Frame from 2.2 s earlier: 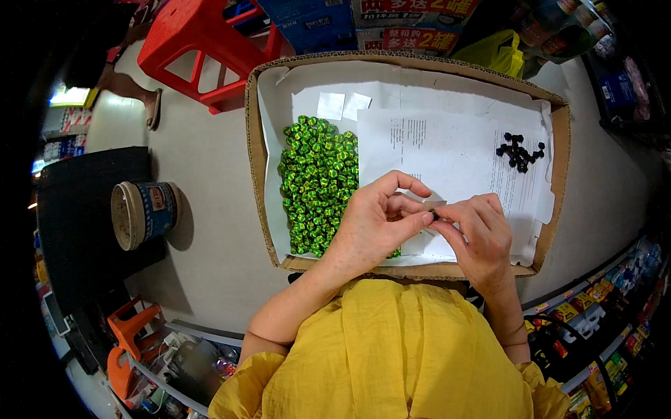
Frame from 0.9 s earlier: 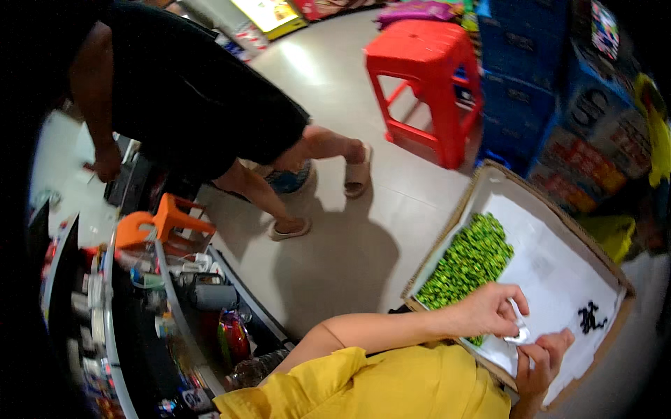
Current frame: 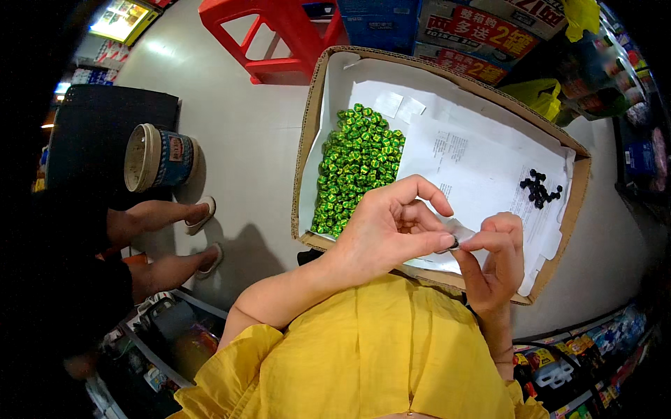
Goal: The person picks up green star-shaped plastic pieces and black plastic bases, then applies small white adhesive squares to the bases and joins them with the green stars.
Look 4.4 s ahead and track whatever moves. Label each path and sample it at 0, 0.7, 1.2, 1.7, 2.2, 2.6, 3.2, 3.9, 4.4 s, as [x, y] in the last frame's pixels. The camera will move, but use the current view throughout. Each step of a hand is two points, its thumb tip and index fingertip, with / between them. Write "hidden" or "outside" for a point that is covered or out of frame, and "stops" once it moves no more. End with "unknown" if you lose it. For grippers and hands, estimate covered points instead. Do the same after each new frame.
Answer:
green and silver foil wrapper: [457, 231] [461, 230] [458, 232] [454, 232] [454, 240] [459, 238] [453, 247] [442, 252] [450, 251]
small black plastic base: [454, 244] [455, 236] [453, 239] [450, 238] [449, 245] [453, 242] [448, 249] [439, 249] hidden
left hand: [448, 245]/[445, 214] [443, 244]/[446, 205] [441, 244]/[439, 207] [438, 244]/[433, 207] [437, 254]/[438, 215] [432, 246]/[437, 206] [429, 237]/[429, 226] [423, 253]/[425, 241] [423, 266]/[432, 257]
right hand: [454, 249]/[469, 244] [455, 244]/[463, 242] [451, 249]/[458, 244] [448, 248]/[455, 240] [443, 254]/[453, 247] [445, 250]/[458, 243] [446, 253]/[457, 245] [440, 269]/[450, 251] [447, 260]/[456, 262]

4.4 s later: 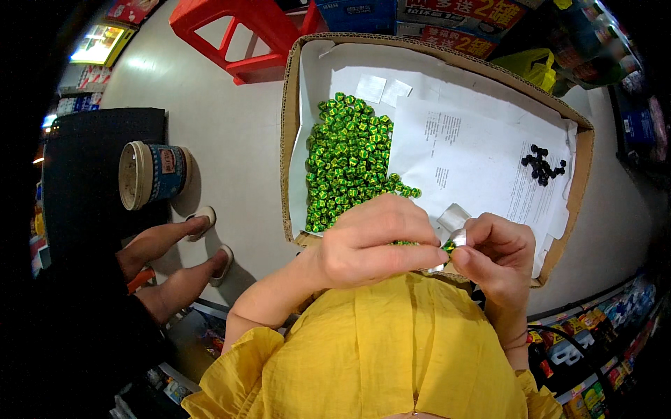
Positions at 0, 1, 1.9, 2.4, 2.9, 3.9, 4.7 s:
green and silver foil wrapper: [453, 244] [423, 251] [426, 255] [443, 254] [450, 240] [438, 248] [433, 262]
left hand: [425, 262]/[433, 253] [410, 259]/[415, 225] [422, 265]/[429, 238] [433, 259]/[433, 248] [436, 254]/[436, 235] [421, 255]/[418, 243] [420, 261]/[414, 250]
right hand: [450, 253]/[460, 255] [425, 268]/[437, 253] [437, 260]/[434, 253] [432, 264]/[442, 253] [462, 232]/[453, 230] [436, 256]/[442, 244] [433, 260]/[438, 244]

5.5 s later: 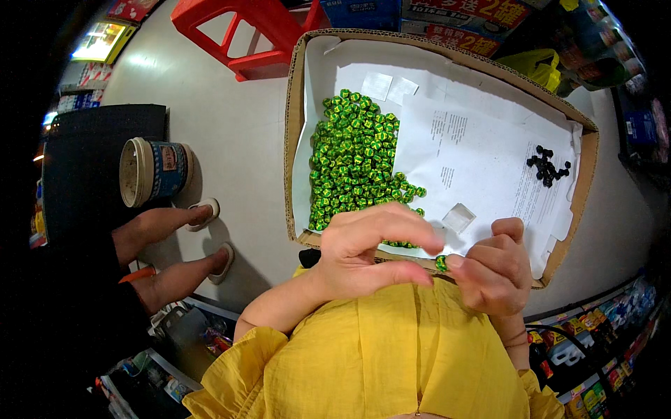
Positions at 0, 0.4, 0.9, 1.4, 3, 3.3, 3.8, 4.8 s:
green and silver foil wrapper: hidden hidden hidden hidden [433, 238] [433, 238] [441, 237] [456, 237]
silver foil square: [458, 218] [458, 218] [458, 218] [458, 218] [458, 218] [458, 216] [470, 204] [466, 215]
left hand: [428, 272]/[432, 247] [423, 260]/[424, 249] [423, 273]/[422, 252] [425, 259]/[419, 227] [375, 196]/[382, 182] [391, 201]/[395, 185] [448, 239]/[454, 223] [451, 227]/[455, 217]
right hand: [446, 268]/[452, 261] [431, 274]/[452, 248] [429, 280]/[445, 263] [430, 271]/[450, 240] [477, 213]/[484, 200] [461, 218]/[472, 209] [483, 208]/[492, 208] [533, 173]/[534, 166]

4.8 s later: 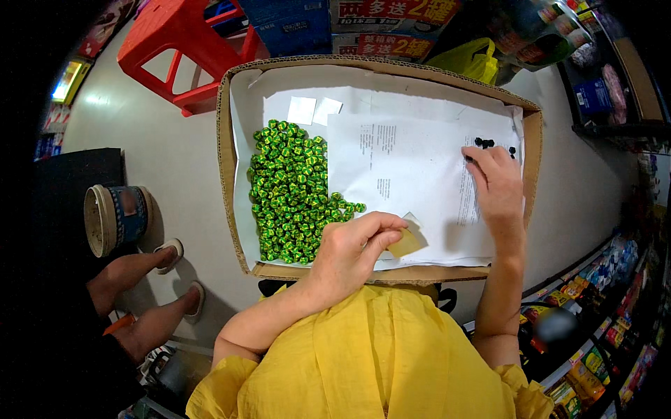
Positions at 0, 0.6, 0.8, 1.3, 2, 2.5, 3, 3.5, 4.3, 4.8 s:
green and silver foil wrapper: [405, 243] [408, 241] [411, 241] [409, 228] [402, 221] [399, 220] [401, 244] [409, 244] [403, 244] [389, 258]
small black plastic base: [469, 158] [460, 179] [456, 187] [447, 207] [421, 221] [398, 233] [393, 247] [399, 255] [395, 252] hidden
left hand: [395, 236]/[397, 226] [400, 234]/[399, 228] [402, 241]/[401, 234] [398, 233]/[395, 219] [393, 231]/[391, 210] [390, 230]/[388, 209] [387, 245]/[389, 216] [391, 256]/[389, 223] [385, 261]/[385, 222] [381, 265]/[383, 230]
right hand: [475, 165]/[474, 158] [476, 166]/[476, 157] [477, 168]/[478, 164] [450, 214]/[454, 199] [400, 240]/[409, 227] [400, 241]/[411, 230] [413, 253]/[420, 236] [404, 266]/[416, 253] [400, 251]/[409, 240] [398, 266]/[395, 255]

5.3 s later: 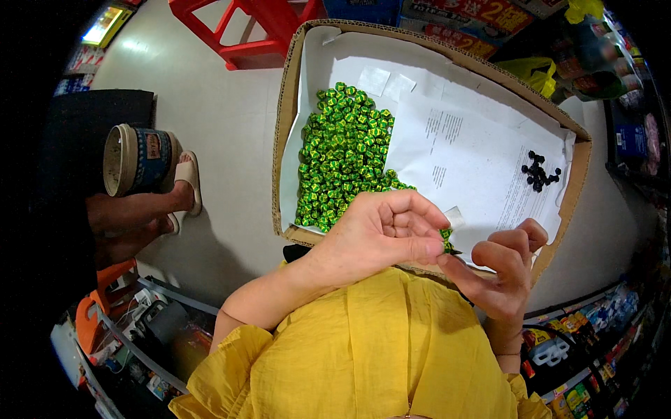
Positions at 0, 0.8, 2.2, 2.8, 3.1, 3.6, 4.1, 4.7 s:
green and silver foil wrapper: [450, 249] [460, 229] [455, 227] [453, 238] [457, 240] [454, 256] [463, 257] [466, 253]
left hand: [437, 250]/[443, 222] [447, 243]/[438, 197] [451, 245]/[439, 181] [435, 249]/[437, 211] [434, 250]/[442, 213] [438, 264]/[449, 218] [451, 265]/[455, 244] [454, 249]/[457, 243]
right hand: [453, 269]/[452, 267] [457, 236]/[466, 227] [456, 230]/[465, 227] [450, 248]/[456, 232] [455, 246]/[460, 229] [460, 259]/[461, 246] [460, 266]/[467, 256] [459, 253]/[477, 235]

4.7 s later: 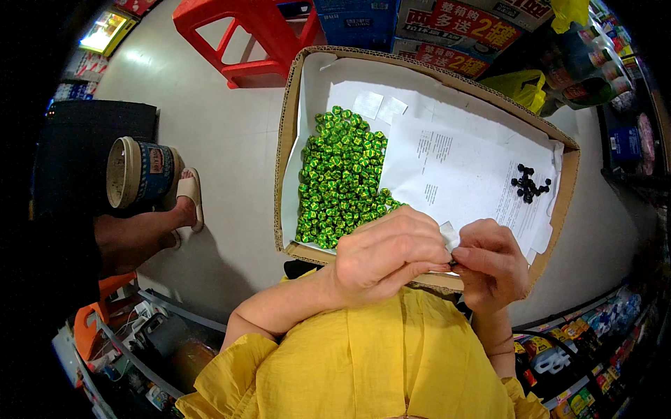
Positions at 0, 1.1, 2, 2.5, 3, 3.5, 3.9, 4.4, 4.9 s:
green and silver foil wrapper: [452, 263] [432, 232] [426, 248] [436, 257] [430, 260] hidden hidden hidden hidden
left hand: [441, 260]/[442, 254] [421, 235]/[422, 223] [415, 250]/[404, 218] [422, 261]/[420, 214] [418, 259]/[410, 216] [423, 257]/[416, 214] [414, 270]/[415, 225] [340, 168]/[351, 153] [420, 240]/[420, 233]
right hand: [446, 263]/[461, 246] [437, 232]/[440, 226] [430, 258]/[430, 240] [434, 263]/[445, 251] [428, 265]/[435, 251] [426, 258]/[434, 241] [422, 275]/[430, 263] [457, 237]/[465, 226] [441, 248]/[450, 238]

